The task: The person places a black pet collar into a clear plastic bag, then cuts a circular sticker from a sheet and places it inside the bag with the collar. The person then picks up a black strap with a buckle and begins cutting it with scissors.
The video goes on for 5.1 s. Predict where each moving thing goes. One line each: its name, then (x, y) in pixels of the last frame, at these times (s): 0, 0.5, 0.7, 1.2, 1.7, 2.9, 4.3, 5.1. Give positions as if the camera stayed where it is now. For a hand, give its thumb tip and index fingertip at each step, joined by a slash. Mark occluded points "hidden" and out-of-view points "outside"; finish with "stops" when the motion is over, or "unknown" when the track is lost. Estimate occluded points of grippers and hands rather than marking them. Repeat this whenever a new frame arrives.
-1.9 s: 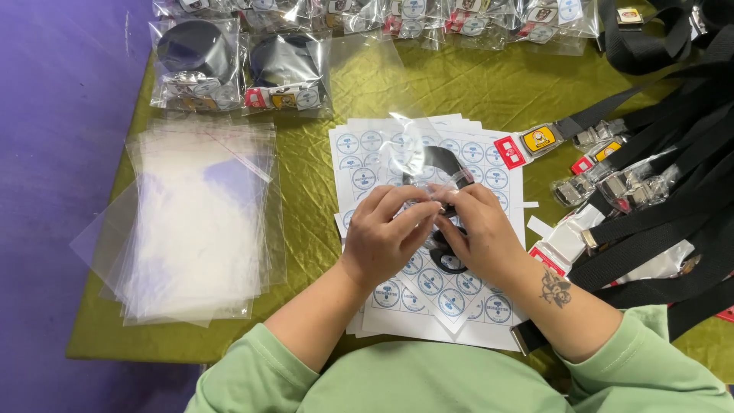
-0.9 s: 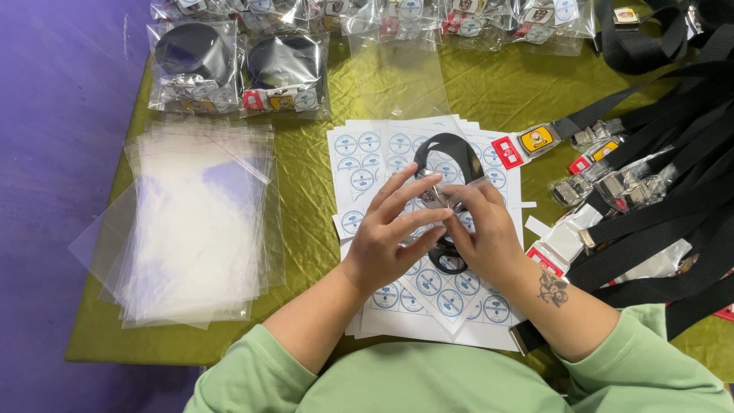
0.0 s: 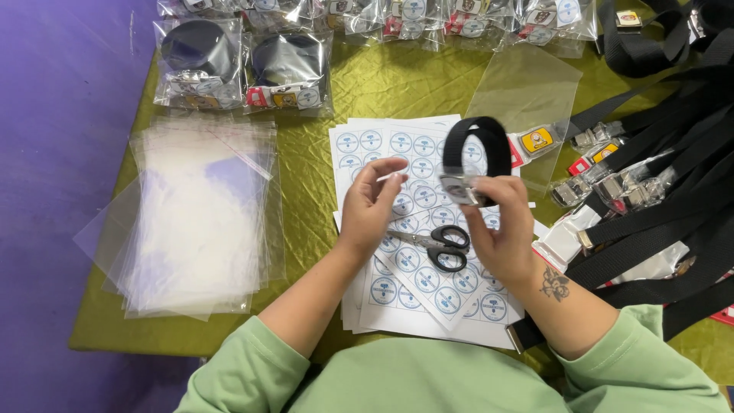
coiled black collar with metal buckle: (476, 158) (558, 127) (555, 131) (470, 153) (472, 154) (442, 180) (438, 179) (423, 173)
clear plastic bag: (522, 109) (531, 100) (528, 103) (404, 124) (403, 138) (422, 163) (357, 141) (384, 158)
left hand: (396, 175)/(405, 163) (468, 178)/(488, 148) (467, 176)/(479, 165) (385, 168)/(404, 159) (369, 170)/(379, 159) (394, 181)/(417, 154) (388, 175)/(399, 145) (399, 177)/(408, 157)
right hand: (461, 202)/(472, 182) (548, 168)/(556, 154) (547, 171)/(555, 161) (459, 188)/(471, 171) (462, 190)/(470, 170) (438, 217)/(438, 198) (434, 219)/(435, 189) (434, 209)/(431, 195)

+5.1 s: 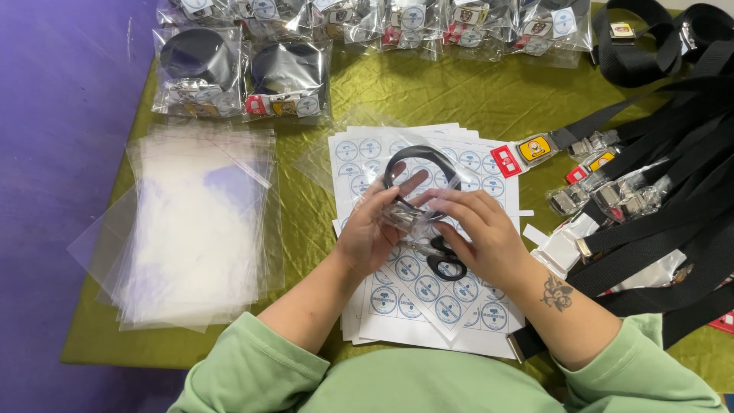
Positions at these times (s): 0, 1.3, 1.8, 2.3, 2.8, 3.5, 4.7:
coiled black collar with metal buckle: (421, 184) (435, 176) (430, 188) (427, 184) (433, 178) (437, 180) (412, 166)
clear plastic bag: (384, 172) (451, 193) (446, 199) (446, 199) (452, 205) (468, 218) (450, 194)
left hand: (397, 187)/(406, 167) (393, 195)/(430, 177) (378, 180)/(413, 163) (395, 192)/(414, 167) (417, 206)/(426, 176) (438, 222)/(440, 183) (387, 178)/(399, 163)
right hand: (432, 219)/(430, 205) (438, 218)/(439, 206) (427, 228)/(444, 213) (425, 233)/(435, 209) (428, 231)/(433, 208) (428, 227)/(431, 213) (458, 199)/(450, 181)

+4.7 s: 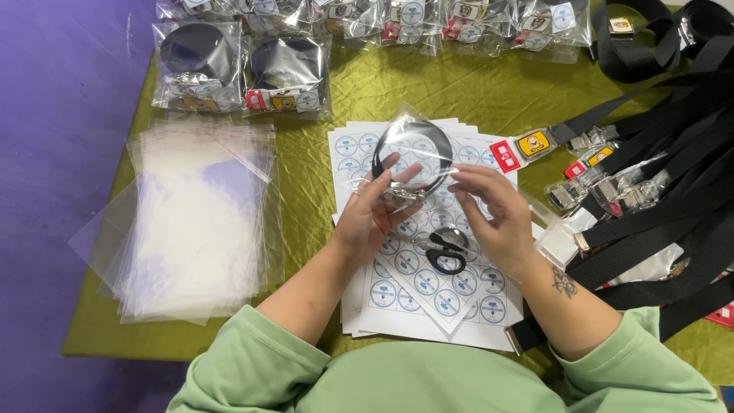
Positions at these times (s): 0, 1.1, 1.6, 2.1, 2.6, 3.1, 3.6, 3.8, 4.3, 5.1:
coiled black collar with metal buckle: (412, 159) (396, 139) stops
clear plastic bag: (450, 187) (437, 140) stops
black-handled scissors: (436, 248) (436, 248) (441, 214) (517, 167) (501, 181) (428, 244) stops
strip of round blue stickers: hidden (373, 235) (394, 211) (416, 189) (395, 190) (365, 196) (381, 209) stops
left hand: (388, 171)/(399, 156) (378, 221)/(359, 204) (376, 210)/(378, 198) (389, 190)/(388, 174) (412, 185)/(412, 193) (388, 184)/(391, 181) (404, 201)/(398, 198) stops
right hand: (458, 192)/(450, 174) (446, 230)/(454, 226) (451, 232)/(449, 210) (475, 187)/(488, 178) (456, 197)/(470, 190) (421, 271)/(404, 248) (421, 272)/(406, 248) (423, 270)/(407, 247) (423, 266)/(407, 245) (418, 265)/(408, 249)

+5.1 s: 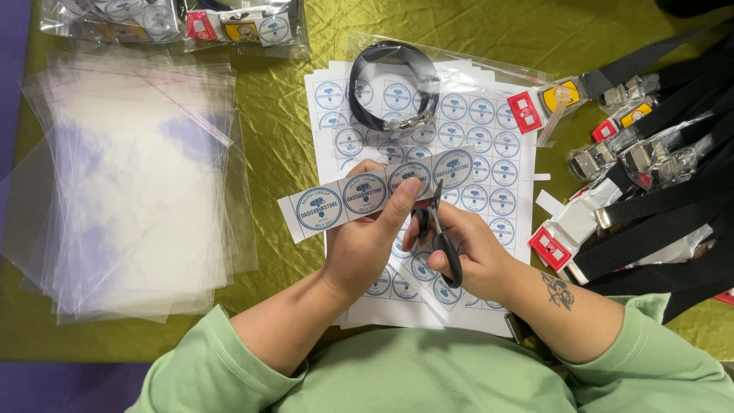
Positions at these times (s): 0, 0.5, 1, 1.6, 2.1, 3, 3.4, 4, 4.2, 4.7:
black-handled scissors: (437, 231) (433, 223) (431, 219) (437, 218) (436, 213) (444, 194) (422, 207) (431, 215) stops
strip of round blue stickers: (380, 192) (375, 192) (375, 191) (381, 192) (381, 189) (326, 164) (321, 157) (335, 165) stops
left hand: (409, 183)/(402, 176) (403, 184)/(396, 177) (403, 181)/(398, 180) (417, 185)/(407, 180) (411, 179)/(401, 173) (362, 143)/(361, 147) (357, 135)/(353, 140) (368, 146)/(364, 154) (371, 151)/(367, 158) (373, 152)/(368, 161)
right hand: (422, 264)/(406, 232) (413, 251)/(410, 240) (412, 246)/(413, 240) (416, 240)/(415, 231) (414, 233)/(416, 234) (451, 213)/(464, 188) (437, 216)/(450, 210) (436, 408)/(467, 388) (424, 394)/(461, 379) (418, 346)/(465, 352)

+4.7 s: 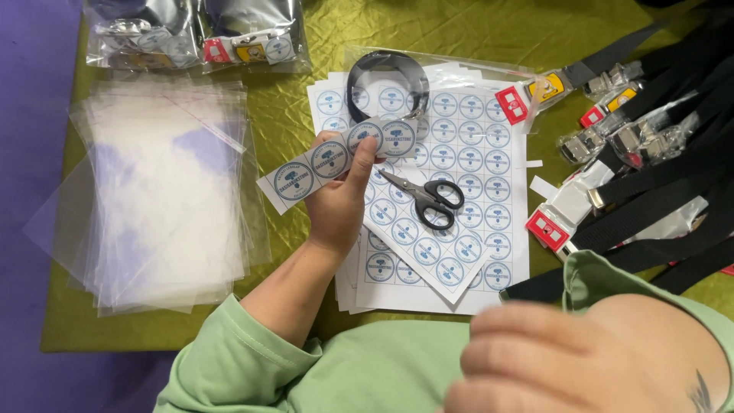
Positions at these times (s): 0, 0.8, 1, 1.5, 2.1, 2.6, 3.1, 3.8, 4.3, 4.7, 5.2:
coiled black collar with metal buckle: (388, 88) (388, 88) (388, 88) (388, 88) (388, 88) (388, 88) (388, 88) (390, 101) (391, 104) stops
clear plastic bag: (437, 93) (437, 93) (437, 93) (437, 93) (437, 93) (437, 93) (437, 93) (438, 111) (443, 116) (436, 122) (435, 124)
black-handled scissors: (427, 198) (427, 198) (427, 198) (422, 195) (413, 193) (451, 183) (452, 197) stops
strip of round blue stickers: (338, 158) (371, 157) (360, 150) hidden hidden hidden hidden hidden hidden hidden hidden
single round blue sticker: hidden (435, 163) (430, 165) (366, 133) (368, 124) (390, 137) (569, 104) (473, 142) (432, 146) (399, 141) (385, 143)
left hand: (370, 143)/(367, 152) (405, 168)/(377, 138) (383, 146)/(331, 104) (365, 139)/(368, 136) (369, 125)/(369, 131) (393, 137)/(391, 134) (354, 125)/(348, 105) (372, 143)/(353, 101) (378, 151)/(362, 106) (377, 153)/(362, 107) (390, 162)/(360, 97)
right hand: (415, 300)/(457, 303) (448, 165)/(447, 150) (444, 167)/(439, 158) (428, 181)/(424, 169) (423, 203)/(405, 198) (444, 179)/(451, 175) (579, 104)/(585, 113) (489, 150)/(482, 145) (450, 151)/(443, 146) (418, 146)/(408, 140) (406, 152)/(396, 140)

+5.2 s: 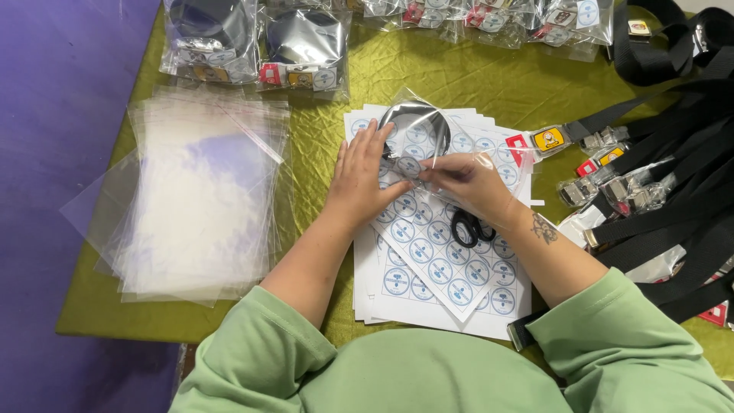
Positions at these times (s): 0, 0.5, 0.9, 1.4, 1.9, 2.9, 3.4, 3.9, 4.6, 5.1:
coiled black collar with metal buckle: (414, 138) (414, 136) (415, 138) (414, 139) (415, 142) (416, 139) (426, 139) (436, 172) (430, 198) (429, 193)
clear plastic bag: (452, 157) (450, 156) (452, 158) (451, 158) (449, 161) (464, 131) (466, 114) (455, 128) (434, 158) (432, 151)
left hand: (411, 185)/(391, 126) (419, 190)/(394, 128) (417, 192)/(401, 138) (402, 184)/(381, 122) (401, 181)/(383, 127) (425, 184)/(393, 158) (431, 178)/(405, 166) (381, 126)/(379, 122) (388, 147)/(387, 148) (387, 140)/(383, 137)
right hand: (425, 178)/(417, 166) (412, 175)/(418, 167) (405, 168)/(432, 163) (408, 175)/(431, 170) (413, 165)/(430, 163) (480, 152)/(476, 164) (490, 134)/(489, 137) (513, 140)/(506, 151) (493, 153)/(491, 157) (495, 157)/(510, 135)

